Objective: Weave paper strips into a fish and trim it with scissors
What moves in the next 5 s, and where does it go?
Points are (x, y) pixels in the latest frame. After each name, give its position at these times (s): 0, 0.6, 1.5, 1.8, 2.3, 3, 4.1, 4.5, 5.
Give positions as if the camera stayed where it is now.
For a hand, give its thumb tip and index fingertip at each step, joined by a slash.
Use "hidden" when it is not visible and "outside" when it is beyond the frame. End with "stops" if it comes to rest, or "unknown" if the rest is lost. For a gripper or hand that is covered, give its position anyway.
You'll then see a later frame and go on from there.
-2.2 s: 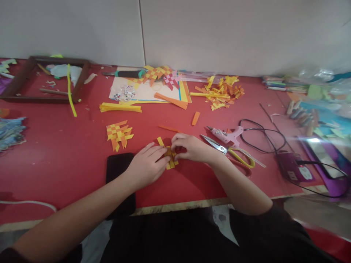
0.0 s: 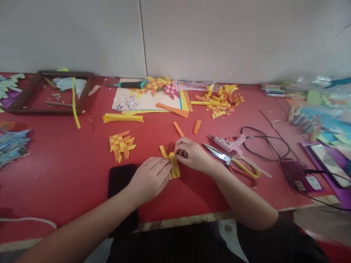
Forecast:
long orange paper strip: (179, 131) (179, 131) (179, 131) (179, 131) (179, 131) (179, 131) (182, 131) (170, 193) (168, 190)
left hand: (168, 173)/(173, 165) (166, 173)/(172, 166) (168, 176)/(171, 166) (166, 175)/(172, 164) (166, 175)/(170, 166) (169, 176)/(170, 166) (171, 177)/(172, 165) (156, 156)/(173, 165) (169, 166)/(166, 166)
right hand: (176, 154)/(176, 156) (177, 154)/(178, 157) (178, 163)/(173, 164) (179, 164)/(172, 158) (180, 164)/(172, 159) (180, 164)/(172, 160) (191, 139)/(183, 132) (178, 180)/(171, 181) (184, 171)/(175, 170)

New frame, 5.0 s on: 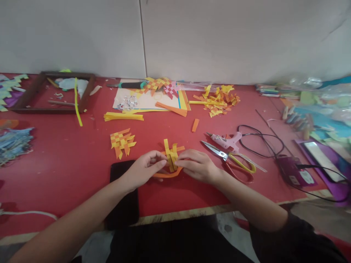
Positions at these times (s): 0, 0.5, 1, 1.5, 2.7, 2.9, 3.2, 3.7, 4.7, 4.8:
long orange paper strip: (167, 175) (168, 156) (168, 157) (170, 154) stops
left hand: (168, 161)/(165, 161) (162, 162)/(163, 155) (163, 163)/(164, 156) (165, 164)/(165, 156) (173, 171)/(167, 155) (171, 170)/(166, 155) (169, 168)/(168, 155) (171, 170)/(169, 157) stops
right hand: (183, 166)/(174, 165) (183, 161)/(176, 156) (181, 152)/(179, 149) (181, 149)/(178, 143) (178, 150)/(176, 145) (179, 150)/(178, 147) (180, 150)/(179, 147) (181, 150)/(180, 151) stops

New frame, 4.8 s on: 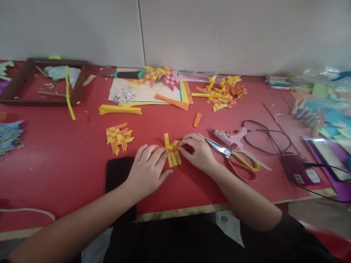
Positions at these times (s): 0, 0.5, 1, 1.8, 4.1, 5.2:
pink hot glue gun: (231, 137) (231, 137) (231, 137) (231, 137) (199, 151) (197, 146)
right hand: (181, 146)/(180, 147) (180, 146)/(180, 147) (180, 146)/(180, 147) (181, 146)/(180, 147) (207, 153)/(212, 155) (205, 150)/(209, 149)

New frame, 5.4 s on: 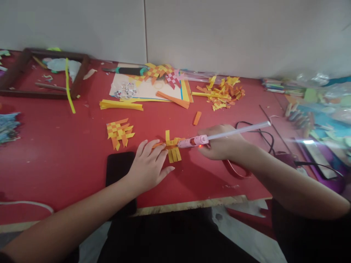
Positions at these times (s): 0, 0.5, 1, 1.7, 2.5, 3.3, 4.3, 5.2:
pink hot glue gun: (194, 142) (194, 141) (186, 142) (185, 142) hidden (221, 130) stops
right hand: (203, 144)/(207, 145) (204, 144)/(209, 143) (196, 144)/(200, 144) (195, 143)/(198, 143) unknown

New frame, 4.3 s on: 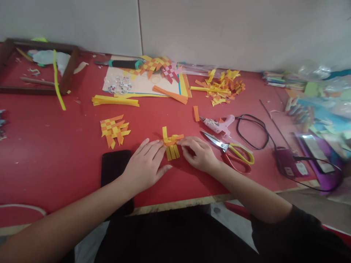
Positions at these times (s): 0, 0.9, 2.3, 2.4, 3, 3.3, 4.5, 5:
right hand: (185, 148)/(179, 147) (184, 147)/(180, 142) (165, 139)/(165, 140) (165, 139)/(165, 139) (186, 139)/(183, 139) (187, 149)/(178, 146) (182, 140)/(179, 139) (177, 138)/(176, 135)

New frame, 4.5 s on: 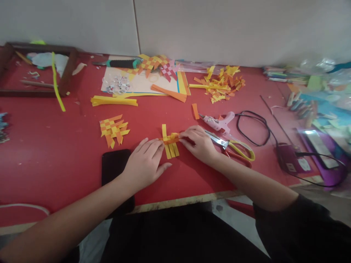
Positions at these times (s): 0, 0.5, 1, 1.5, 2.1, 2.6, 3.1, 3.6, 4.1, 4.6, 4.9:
right hand: (182, 138)/(178, 137) (176, 136)/(175, 134) (176, 136)/(175, 137) (177, 136)/(176, 138) (178, 137)/(175, 128) (168, 136)/(164, 123) (168, 137)/(167, 136) stops

